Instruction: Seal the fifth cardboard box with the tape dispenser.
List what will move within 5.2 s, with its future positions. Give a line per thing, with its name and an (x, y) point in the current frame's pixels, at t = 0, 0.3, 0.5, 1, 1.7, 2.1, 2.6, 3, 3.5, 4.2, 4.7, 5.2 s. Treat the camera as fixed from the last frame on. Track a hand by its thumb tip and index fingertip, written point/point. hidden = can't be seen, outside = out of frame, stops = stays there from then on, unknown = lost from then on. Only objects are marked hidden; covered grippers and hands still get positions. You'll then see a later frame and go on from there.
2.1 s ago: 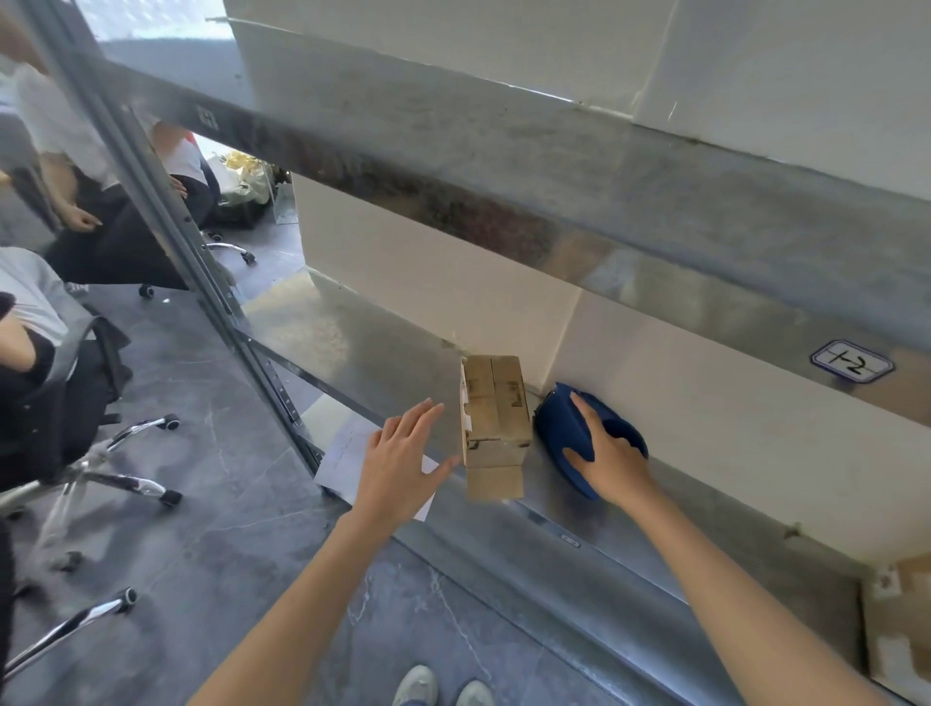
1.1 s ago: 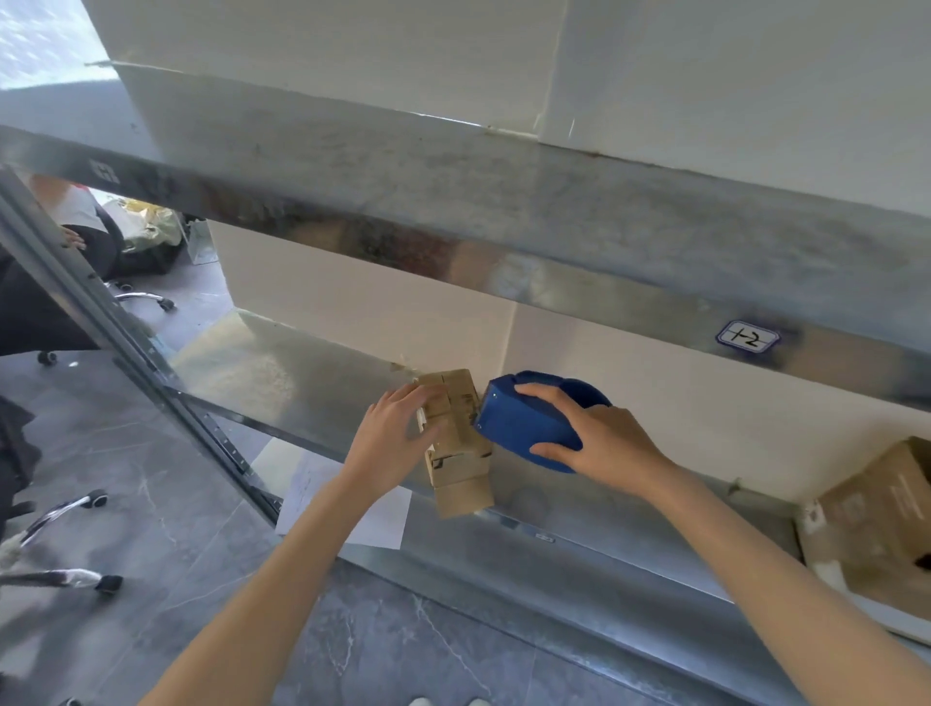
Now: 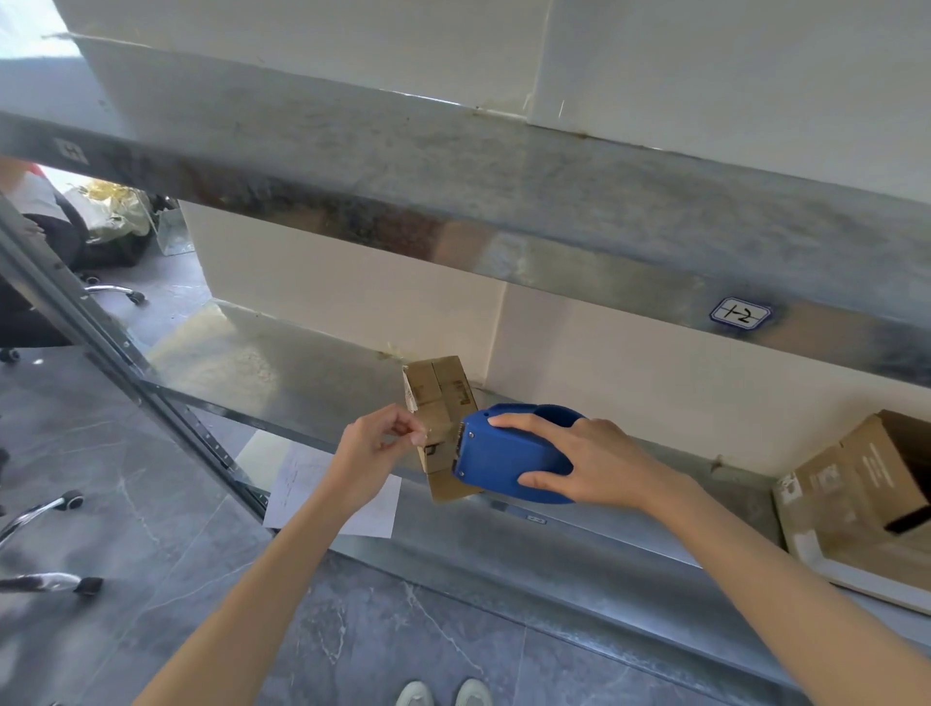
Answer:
blue tape dispenser: (519, 453) (528, 458) (520, 459) (509, 460) (512, 451) (515, 449) (517, 450) (521, 452) (530, 452) (493, 452) (549, 446) (540, 449)
left hand: (419, 437)/(420, 439) (411, 446)/(413, 449) (407, 448)/(412, 425) (410, 452)/(425, 418) (424, 443)/(431, 429) (434, 449)/(432, 432) (437, 453)/(431, 431) (439, 457)/(430, 434) (459, 479)/(454, 424) (432, 465)/(441, 415) stops
right hand: (519, 469)/(496, 408) (526, 473)/(500, 415) (515, 470)/(491, 414) (509, 470)/(485, 417) (514, 464)/(490, 413) (517, 463)/(493, 411) (517, 463)/(494, 413) (517, 464)/(495, 412) (525, 465)/(503, 412) (487, 466)/(461, 417) (544, 460)/(520, 410) (528, 455)/(513, 404)

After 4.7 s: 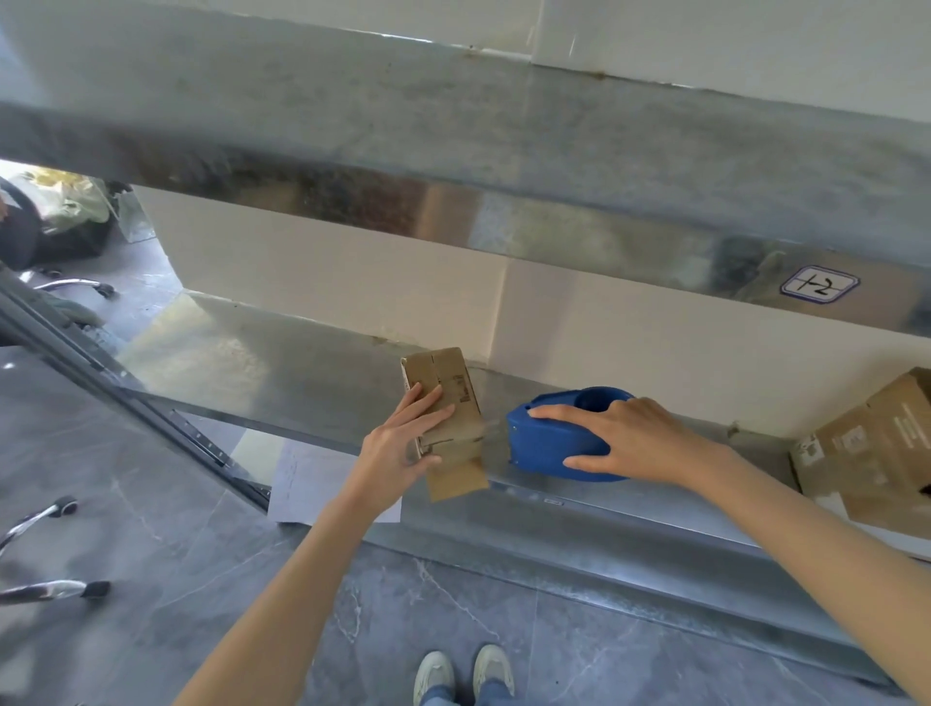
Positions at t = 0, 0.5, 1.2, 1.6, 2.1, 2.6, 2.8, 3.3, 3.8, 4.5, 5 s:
blue tape dispenser: (569, 432) (558, 435) (540, 418) (542, 400) (551, 395) stops
left hand: (440, 457)/(452, 402) (439, 459)/(452, 403) (444, 460)/(453, 405) (443, 460)/(452, 405) (460, 452)/(454, 404) (454, 441)/(448, 397) (444, 437)/(446, 397) (422, 441)/(440, 415) (419, 439)/(445, 409) (445, 440)/(442, 412) (450, 448)/(441, 410)
right hand: (562, 445)/(533, 394) (544, 440)/(524, 386) (521, 422)/(520, 372) (523, 406)/(535, 368) (487, 439)/(489, 378) (463, 436)/(465, 402) (456, 431)/(466, 408) (477, 425)/(466, 401) (498, 424)/(466, 401) (465, 448)/(463, 402) (454, 446)/(468, 408)

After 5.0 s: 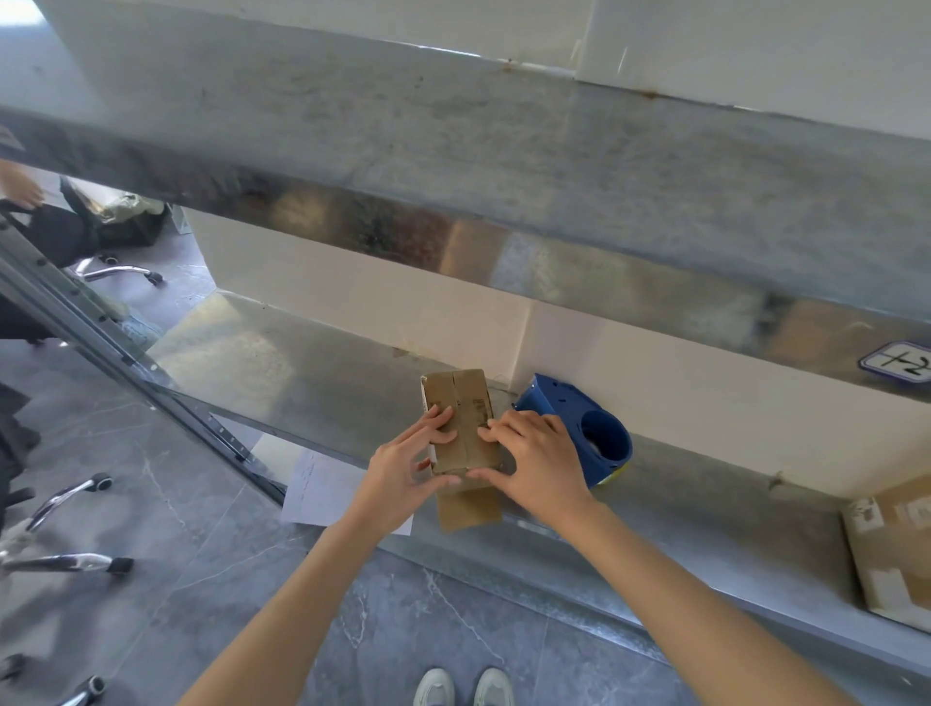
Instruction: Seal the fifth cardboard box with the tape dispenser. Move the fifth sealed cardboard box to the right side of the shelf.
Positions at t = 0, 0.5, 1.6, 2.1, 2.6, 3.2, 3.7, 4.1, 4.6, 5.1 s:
small brown cardboard box: (463, 437) (461, 438) (440, 427) (436, 429) (442, 430) (434, 411) (431, 423) (429, 432) (432, 432) (423, 406)
left hand: (463, 476)/(456, 434) (453, 486)/(456, 434) (445, 454)/(413, 407) (442, 459)/(415, 401) (413, 469)/(390, 412) (400, 424)/(382, 395) (393, 435)/(374, 407) (390, 454)/(383, 412) (396, 465)/(378, 394) (399, 439)/(363, 372)
right hand: (467, 474)/(485, 434) (490, 474)/(481, 424) (437, 459)/(480, 385) (444, 453)/(477, 385) (461, 463)/(496, 392) (474, 413)/(493, 400) (468, 436)/(492, 403) (472, 412)/(489, 406) (476, 399)/(493, 407) (443, 437)/(473, 367)

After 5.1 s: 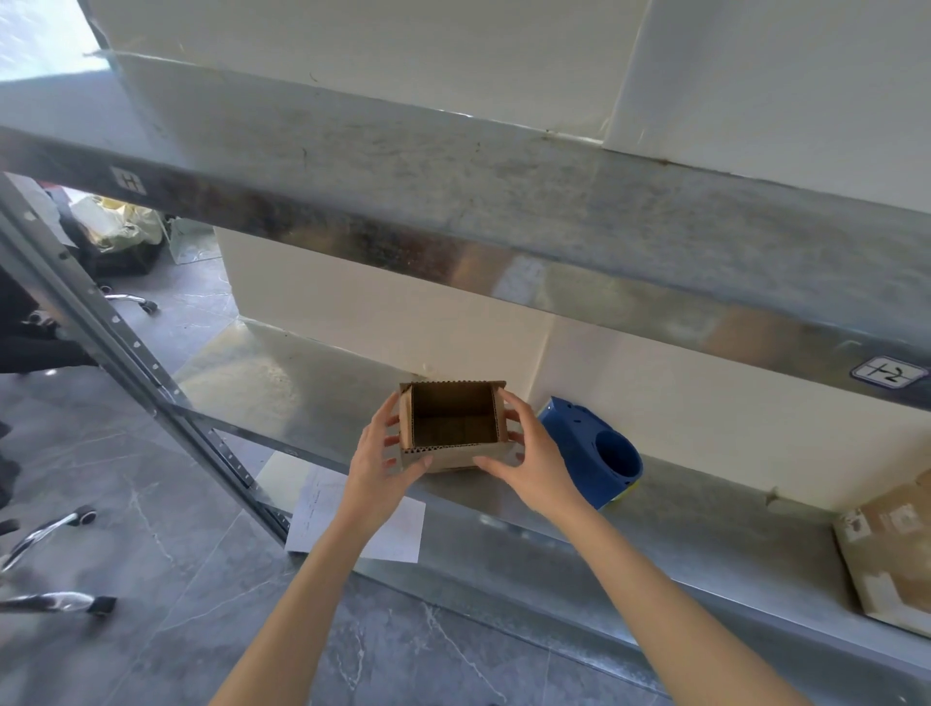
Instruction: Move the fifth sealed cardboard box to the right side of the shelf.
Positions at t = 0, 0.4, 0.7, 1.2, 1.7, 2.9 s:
small brown cardboard box: (454, 425) (481, 409) (573, 413) (820, 529) (803, 543) (825, 549)
left hand: (429, 457)/(397, 393) (451, 435)/(446, 383) (534, 435)/(532, 373) (764, 546)/(759, 467) (755, 554)/(748, 496) (741, 541)/(733, 492)
right hand: (472, 455)/(498, 390) (504, 438)/(525, 381) (596, 446)/(629, 383) (847, 563)/(883, 499) (834, 568)/(850, 518) (854, 554)/(856, 505)

